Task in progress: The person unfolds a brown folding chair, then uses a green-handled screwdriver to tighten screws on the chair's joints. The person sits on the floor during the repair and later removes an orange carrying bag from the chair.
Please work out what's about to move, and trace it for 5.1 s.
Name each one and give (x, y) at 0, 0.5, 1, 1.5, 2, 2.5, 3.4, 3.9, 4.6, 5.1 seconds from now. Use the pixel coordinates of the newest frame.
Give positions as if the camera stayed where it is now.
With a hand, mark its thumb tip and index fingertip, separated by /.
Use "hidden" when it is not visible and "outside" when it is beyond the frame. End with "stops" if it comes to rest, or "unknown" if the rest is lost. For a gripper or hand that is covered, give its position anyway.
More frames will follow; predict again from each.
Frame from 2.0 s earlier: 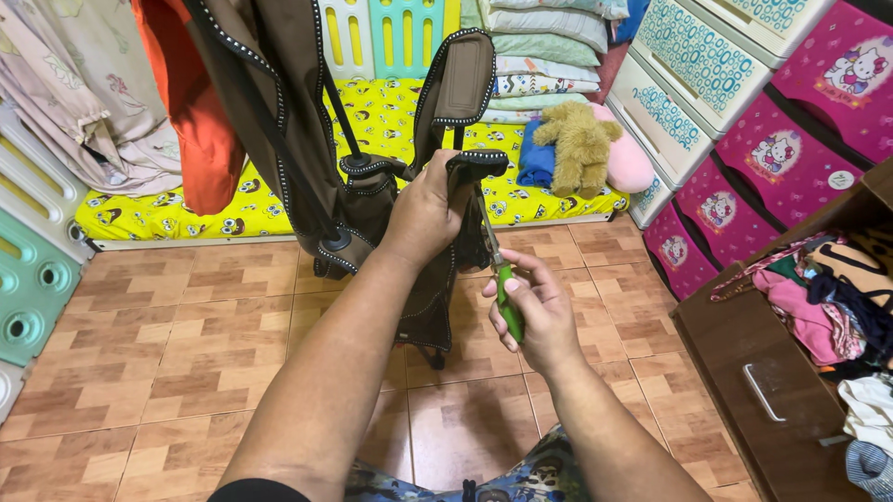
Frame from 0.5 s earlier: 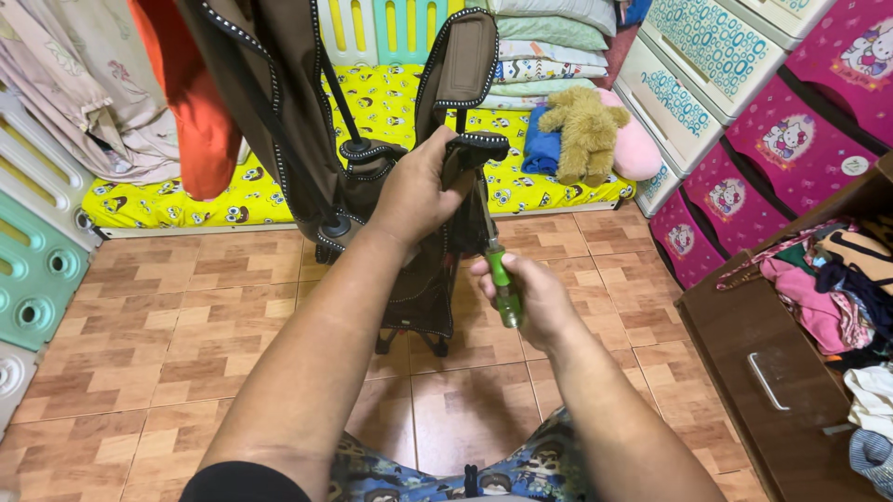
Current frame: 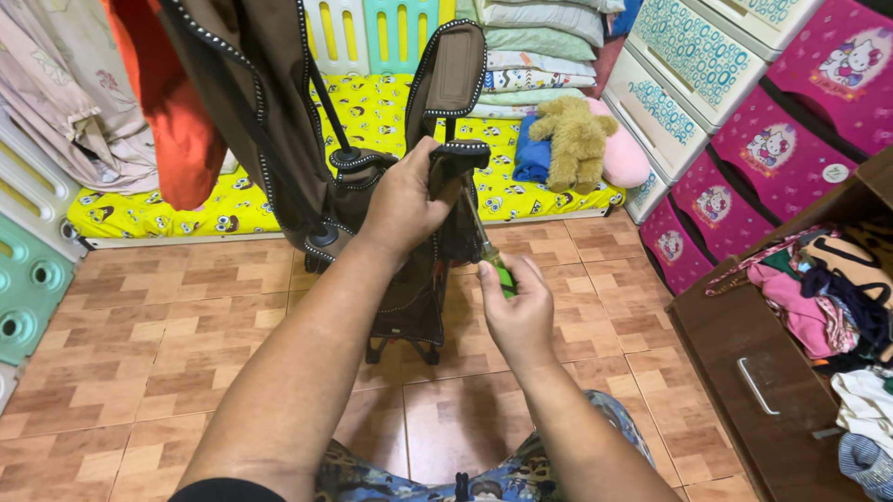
green-handled screwdriver: (488, 251) (483, 260) (489, 254) (489, 257) (485, 263) (499, 246) (491, 256) (481, 268) (477, 264) (485, 260)
brown folding chair: (359, 184) (355, 184) (355, 184) (352, 185) (349, 186) (348, 183) stops
right hand: (483, 268)/(486, 261) (496, 265)/(468, 272) (489, 263)/(476, 263) (492, 265)/(480, 264) (500, 267)/(474, 280) (494, 267)/(505, 254) (487, 280)/(488, 259) (497, 271)/(468, 278) (489, 274)/(470, 268) (484, 274)/(480, 260)

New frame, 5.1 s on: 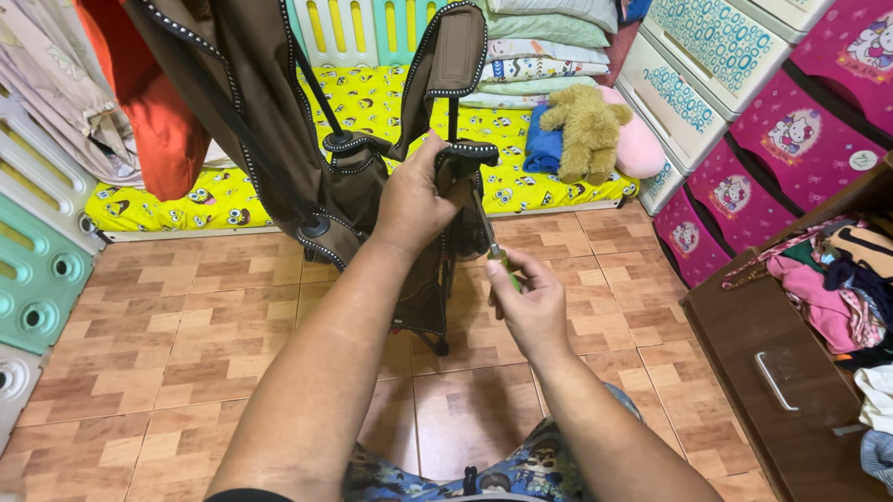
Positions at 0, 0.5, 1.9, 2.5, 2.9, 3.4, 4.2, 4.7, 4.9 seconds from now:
green-handled screwdriver: (497, 254) (493, 265) (491, 263) (485, 259) (488, 263) (550, 273) (528, 154) (467, 108) (486, 132)
left hand: (470, 179)/(458, 141) (470, 179)/(455, 143) (469, 200)/(467, 197) (460, 182)/(467, 186) (452, 187)/(470, 187) (496, 269)/(508, 281) (483, 198)/(421, 166) (465, 167)/(443, 144) (450, 182)/(422, 155)
right hand: (496, 269)/(492, 254) (497, 275)/(487, 272) (496, 276)/(499, 262) (481, 293)/(481, 259) (484, 291)/(483, 266) (523, 291)/(522, 267) (511, 143)/(507, 144) (461, 82)/(459, 88) (483, 96)/(482, 98)

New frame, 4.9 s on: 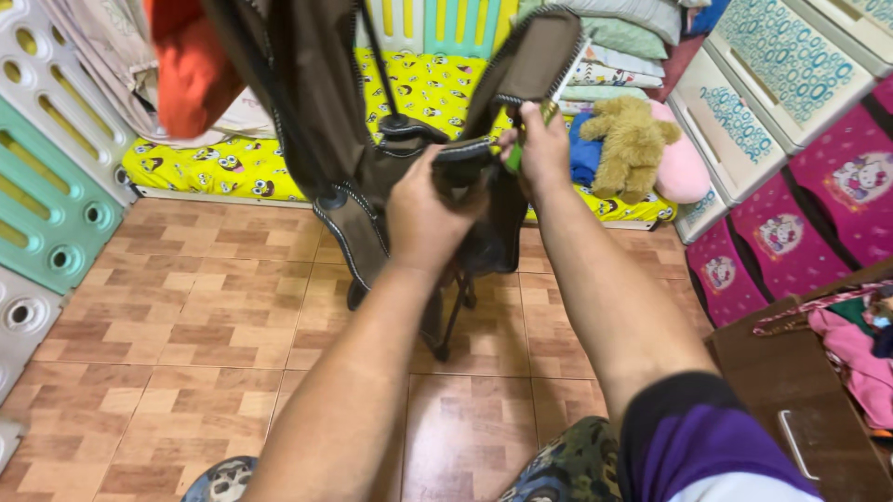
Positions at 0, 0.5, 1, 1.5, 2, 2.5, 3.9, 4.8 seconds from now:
green-handled screwdriver: (526, 142) (502, 226) (510, 304) (524, 297) (503, 294) (498, 292) (461, 257) (469, 258)
brown folding chair: (393, 167) (437, 176) (447, 175) (447, 175) (447, 175) (447, 175) (443, 168) (438, 166)
left hand: (483, 187)/(460, 156) (345, 148)/(267, 121) (483, 286)/(489, 288) (456, 285)/(461, 272) (402, 217)/(401, 193) (403, 216)/(399, 194) (393, 180)/(434, 143) (417, 184)/(434, 149)
right hand: (529, 106)/(527, 107) (477, 222)/(475, 217) (483, 304)/(493, 291) (505, 314)/(501, 301) (496, 311)/(485, 286) (511, 315)/(481, 286) (468, 278)/(451, 270) (484, 278)/(456, 253)

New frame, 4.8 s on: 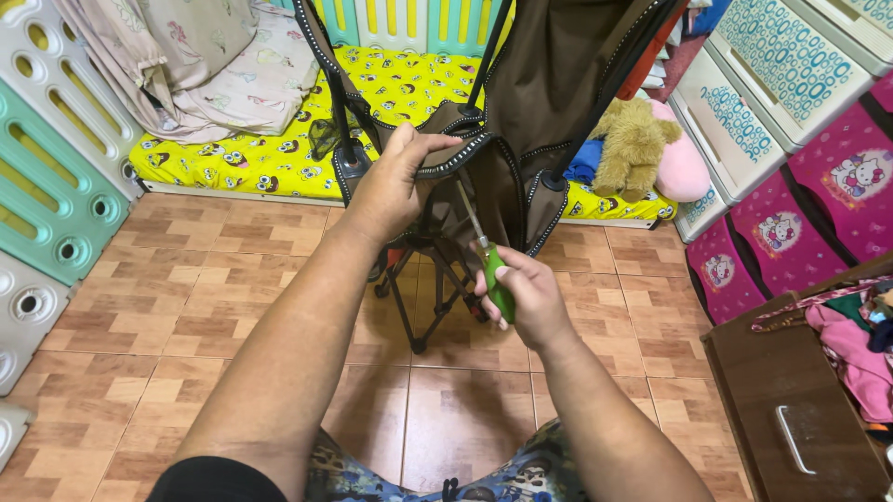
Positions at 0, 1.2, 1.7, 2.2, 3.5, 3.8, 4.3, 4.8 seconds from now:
left hand: (438, 177)/(457, 142) (439, 183)/(459, 146) (430, 188)/(458, 146) (424, 185)/(456, 147) stops
right hand: (502, 270)/(474, 247) (489, 257)/(471, 254) (486, 253)/(491, 255) (494, 261)/(471, 271) (490, 253)/(466, 262) (492, 246)/(477, 266) (494, 255)/(465, 262) (476, 259)/(487, 247)

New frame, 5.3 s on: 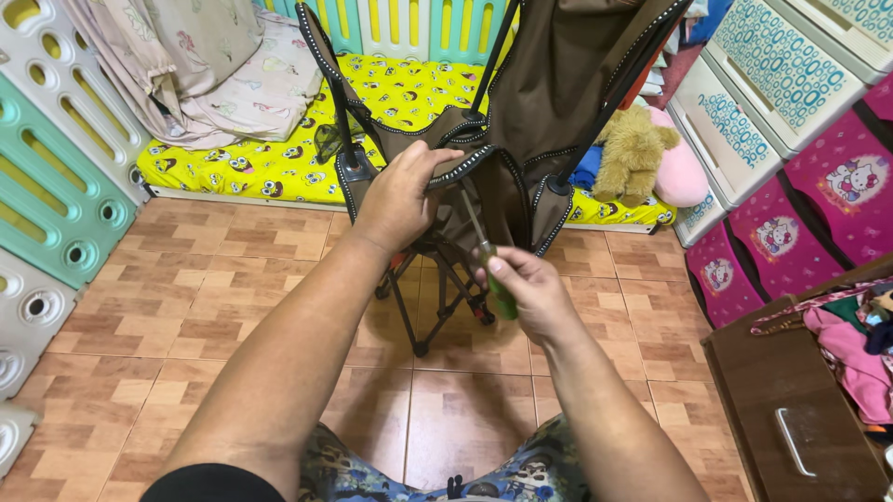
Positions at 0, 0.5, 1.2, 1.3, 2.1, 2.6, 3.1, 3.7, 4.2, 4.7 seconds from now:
left hand: (432, 189)/(456, 153) (429, 195)/(432, 150) (470, 195)/(481, 211) (469, 193)/(484, 212) (448, 183)/(462, 188) (445, 185)/(452, 183) (439, 182)/(456, 181) (449, 179)/(459, 181) stops
right hand: (491, 261)/(481, 250) (497, 258)/(475, 256) (479, 272)/(485, 246) (484, 274)/(483, 249) (496, 287)/(480, 272) (485, 294)/(486, 267) (493, 284)/(483, 266) (482, 291)/(490, 264) (490, 290)/(485, 264) (494, 296)/(485, 266)

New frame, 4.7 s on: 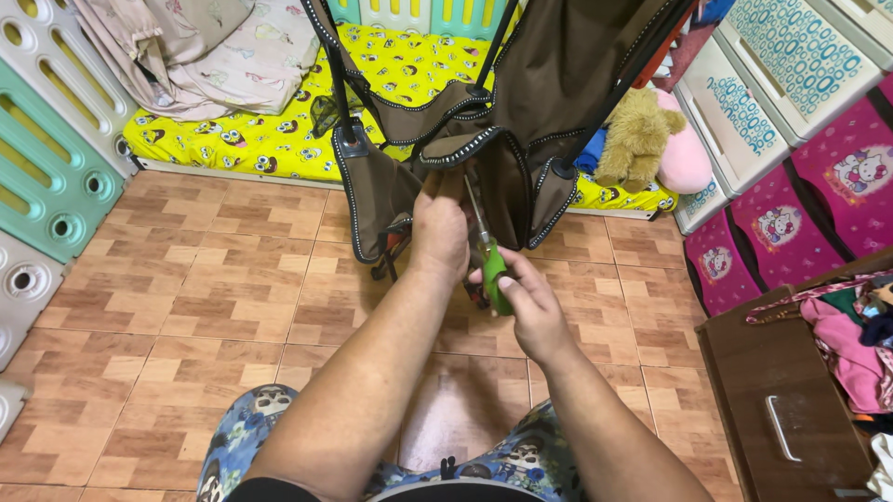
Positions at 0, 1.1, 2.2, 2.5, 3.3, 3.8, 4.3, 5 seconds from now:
green-handled screwdriver: (487, 244) (489, 250) (483, 253) (510, 326) (508, 318) (490, 315) (491, 307) (687, 183)
left hand: (454, 162)/(466, 154) (449, 166)/(475, 162) (453, 179)/(472, 180) (452, 256)/(468, 268) (448, 325)/(471, 321) (449, 320)/(457, 305) (471, 314)/(474, 300) (649, 149)/(643, 155)
right hand: (497, 280)/(489, 249) (485, 288)/(494, 251) (487, 299)/(489, 258) (487, 323)/(489, 317) (482, 331)/(484, 320) (473, 330)/(475, 323) (477, 314)/(478, 305) (651, 187)/(647, 198)

